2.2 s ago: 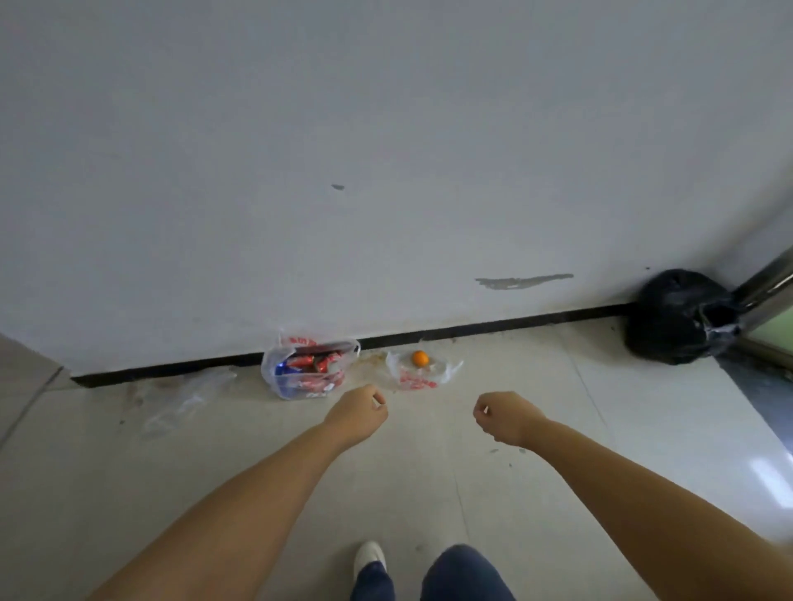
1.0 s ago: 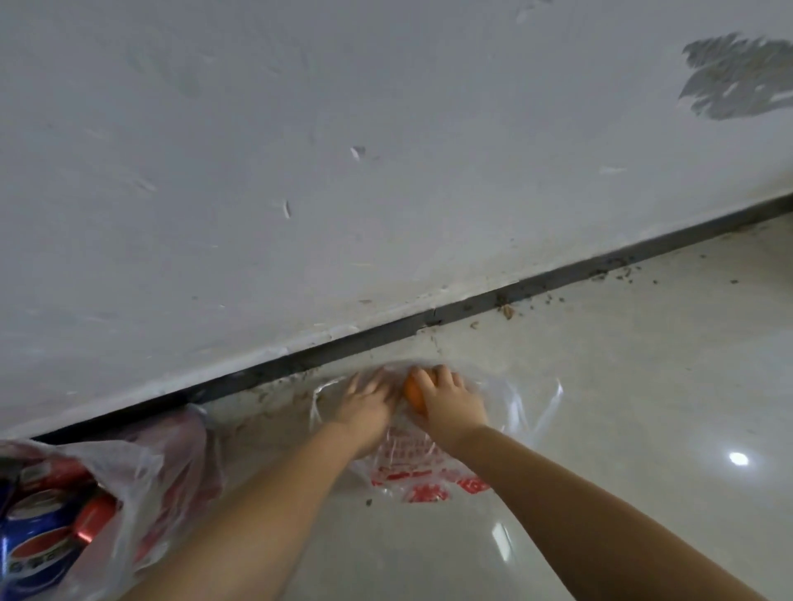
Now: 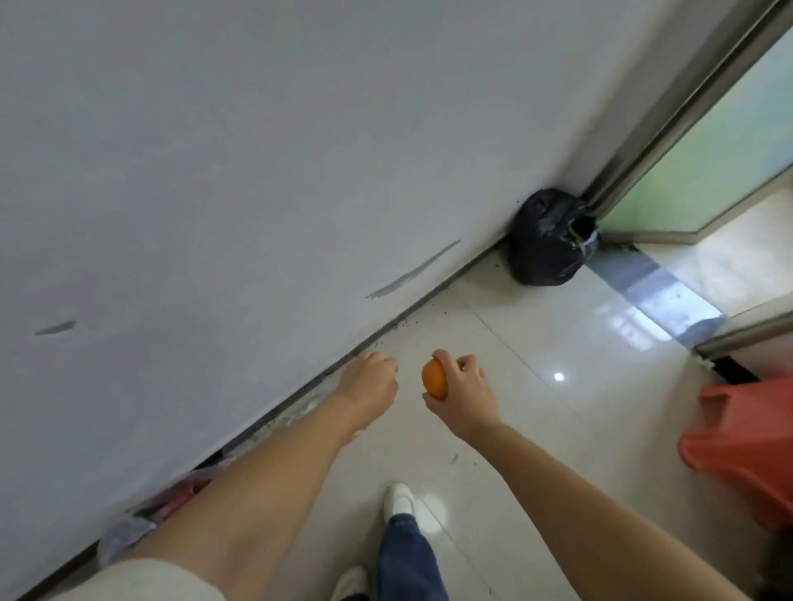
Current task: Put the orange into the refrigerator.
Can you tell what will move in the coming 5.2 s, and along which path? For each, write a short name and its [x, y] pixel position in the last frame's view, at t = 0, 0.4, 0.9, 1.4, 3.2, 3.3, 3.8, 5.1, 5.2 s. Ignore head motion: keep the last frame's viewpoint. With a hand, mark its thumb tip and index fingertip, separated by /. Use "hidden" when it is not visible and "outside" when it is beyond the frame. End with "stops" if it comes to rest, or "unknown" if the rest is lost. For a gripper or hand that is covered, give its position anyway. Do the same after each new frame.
orange: [435, 378] outside hidden hidden hidden hidden hidden hidden hidden
left hand: [388, 369]/[394, 365] [681, 454]/[675, 437] unknown
right hand: [422, 392]/[434, 350] outside unknown

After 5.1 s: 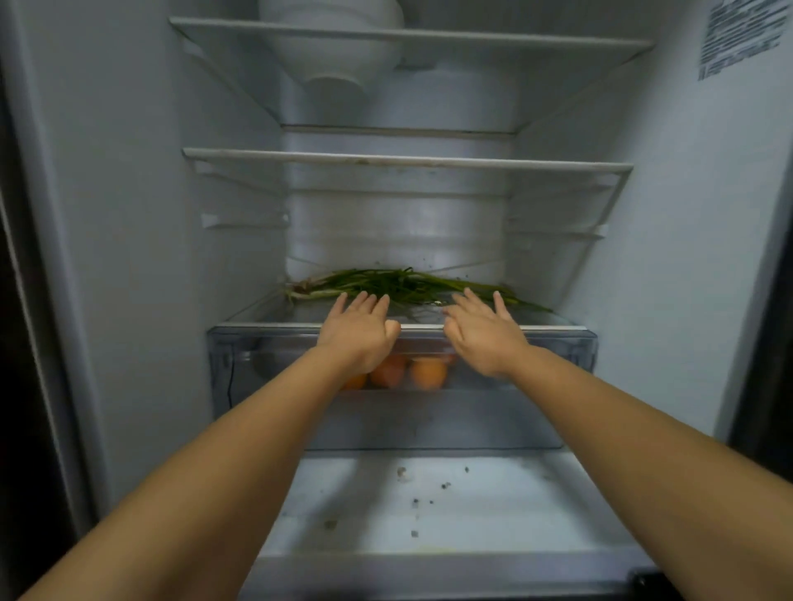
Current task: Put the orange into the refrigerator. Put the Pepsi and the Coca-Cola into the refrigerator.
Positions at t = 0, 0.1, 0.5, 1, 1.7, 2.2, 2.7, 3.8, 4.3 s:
clear refrigerator drawer: [403, 390] [406, 392] [451, 445] [451, 445] hidden hidden hidden hidden hidden
left hand: [390, 318]/[385, 292] [391, 322]/[381, 292] [309, 566]/[334, 558] unknown
right hand: [448, 319]/[445, 308] [447, 325]/[451, 323] [407, 535]/[425, 546] unknown

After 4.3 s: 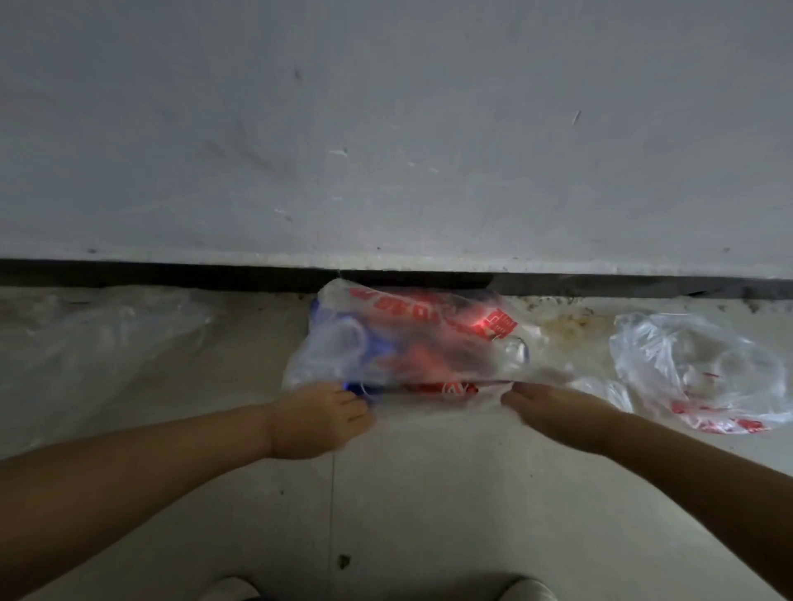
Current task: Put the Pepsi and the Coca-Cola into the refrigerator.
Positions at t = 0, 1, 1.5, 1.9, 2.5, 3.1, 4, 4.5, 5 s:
large clear plastic bag with red print: [415, 347] [416, 353] [420, 386] [425, 392] [425, 388] [433, 384] [433, 385] [428, 388] [417, 390]
left hand: [351, 415]/[354, 422] [352, 292]/[326, 289] [366, 338]/[361, 348] [368, 327]/[365, 333] [337, 295]/[349, 279] [499, 462]/[512, 422] [421, 513]/[435, 479] [380, 505]/[398, 462] [262, 483]/[346, 423]
right hand: [514, 396]/[511, 406] [467, 303]/[455, 293] [445, 318]/[439, 312] [448, 331]/[419, 312] [498, 344]/[492, 317] [494, 362]/[491, 327] [492, 345]/[496, 327] [516, 352]/[510, 344] [513, 399]/[512, 404]

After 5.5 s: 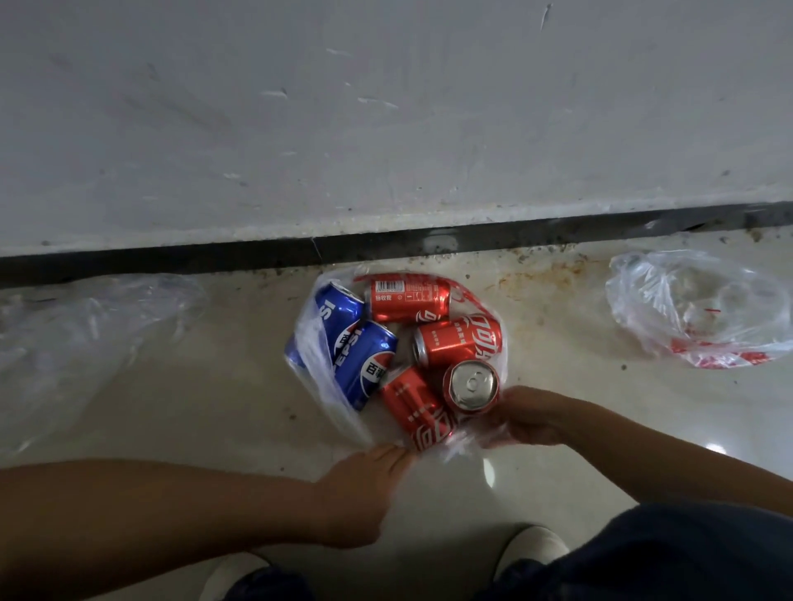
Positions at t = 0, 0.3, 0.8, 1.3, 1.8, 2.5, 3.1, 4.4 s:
large clear plastic bag with red print: [399, 366] [394, 361] [394, 338] [396, 344] [390, 345] [398, 349] stops
blue Pepsi can: [325, 322] [325, 322] [325, 322] [325, 322] [325, 322] [325, 322] [326, 297] [244, 303]
blue Pepsi can: [361, 362] [361, 362] [361, 362] [361, 362] [332, 339] [350, 345] [355, 343] [352, 380]
left hand: [384, 495]/[421, 435] [397, 494]/[429, 440] [315, 488]/[356, 427] [302, 401]/[301, 366] [295, 331]/[283, 327] [286, 326]/[298, 276] [343, 299]/[315, 283] [266, 297]/[276, 318]
right hand: [473, 422]/[461, 415] [456, 420]/[445, 431] [485, 381]/[478, 378] [487, 292]/[471, 287] [355, 319]/[365, 323] [361, 331]/[381, 313] [336, 331]/[371, 333] [351, 339]/[342, 373]

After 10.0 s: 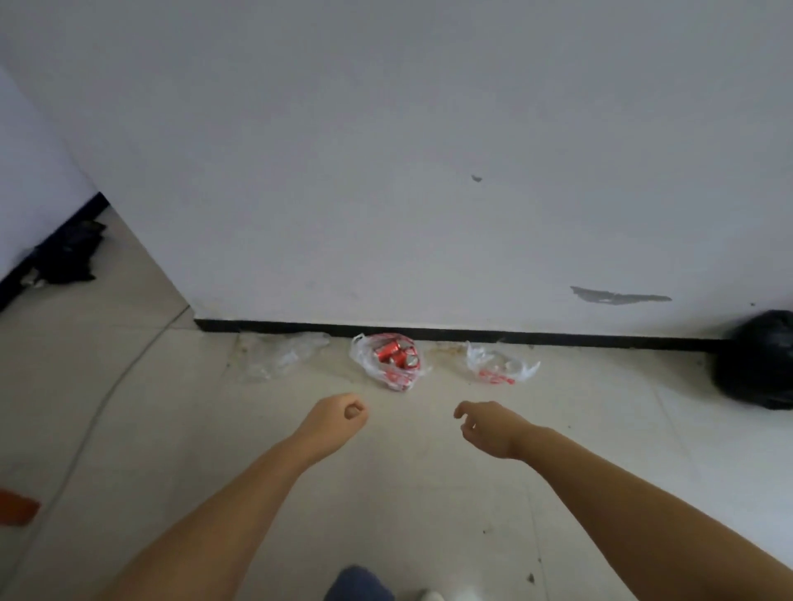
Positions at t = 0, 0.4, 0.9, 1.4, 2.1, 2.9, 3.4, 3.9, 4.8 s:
red Coca-Cola can: [400, 358] [400, 358] [400, 358] [407, 354] [397, 336] [448, 248] [707, 522] hidden hidden
red Coca-Cola can: [411, 363] [411, 363] [411, 363] [411, 363] [414, 338] [479, 295] outside hidden hidden
left hand: [362, 418]/[363, 423] [367, 325]/[367, 331] [388, 351]/[389, 356] [404, 352]/[403, 346] [404, 338]/[395, 330] [454, 259]/[457, 239] [733, 573]/[744, 500] unknown
right hand: [463, 425]/[456, 413] [440, 344]/[437, 344] [420, 355]/[414, 353] [402, 368]/[416, 353] [405, 339]/[419, 331] [463, 288]/[497, 282] outside unknown

